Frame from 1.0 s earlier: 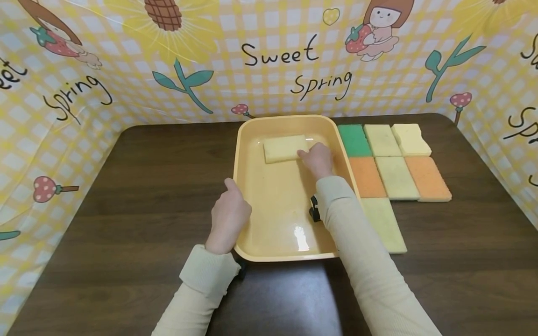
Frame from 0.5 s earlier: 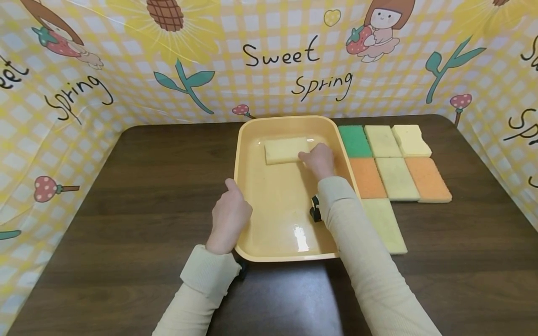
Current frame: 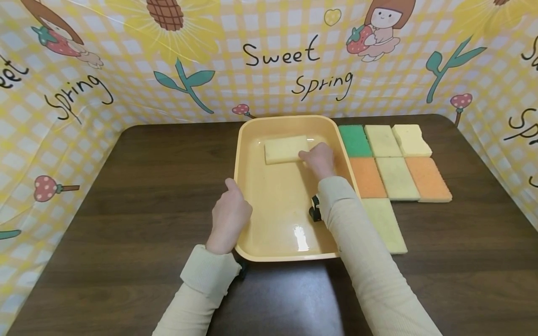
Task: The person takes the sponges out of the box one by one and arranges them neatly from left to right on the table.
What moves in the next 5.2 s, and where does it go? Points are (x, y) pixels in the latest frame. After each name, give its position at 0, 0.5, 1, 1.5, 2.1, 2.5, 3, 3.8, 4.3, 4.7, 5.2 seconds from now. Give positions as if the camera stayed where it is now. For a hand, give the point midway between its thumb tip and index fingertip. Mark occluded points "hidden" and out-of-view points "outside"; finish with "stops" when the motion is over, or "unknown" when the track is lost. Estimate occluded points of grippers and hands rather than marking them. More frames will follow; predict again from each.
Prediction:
pale yellow rectangular sponge: (287, 149) (284, 151) (284, 147) (283, 148) (284, 147) (285, 144) (288, 138) (306, 128) (327, 137) (346, 146) (365, 165)
right hand: (296, 157) (294, 156) (294, 149) (293, 148) (292, 146) (293, 142) (297, 136) (315, 125) (338, 127) (359, 130) (376, 143)

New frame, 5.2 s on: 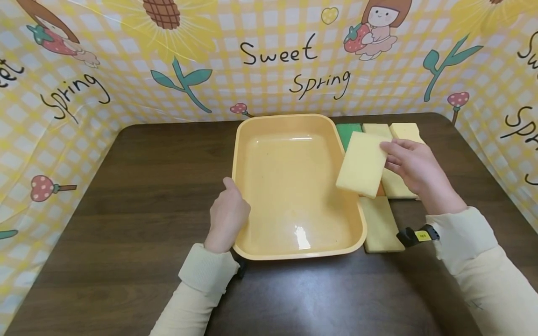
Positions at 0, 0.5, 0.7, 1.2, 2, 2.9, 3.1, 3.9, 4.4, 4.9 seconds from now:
pale yellow rectangular sponge: (363, 163) (378, 178) (386, 185) (402, 198) (418, 219) (420, 229) (420, 230) (416, 228) (415, 226) hidden
right hand: (374, 141) (386, 154) (389, 161) (404, 173) (414, 190) (413, 205) (414, 209) (409, 209) (408, 208) unknown

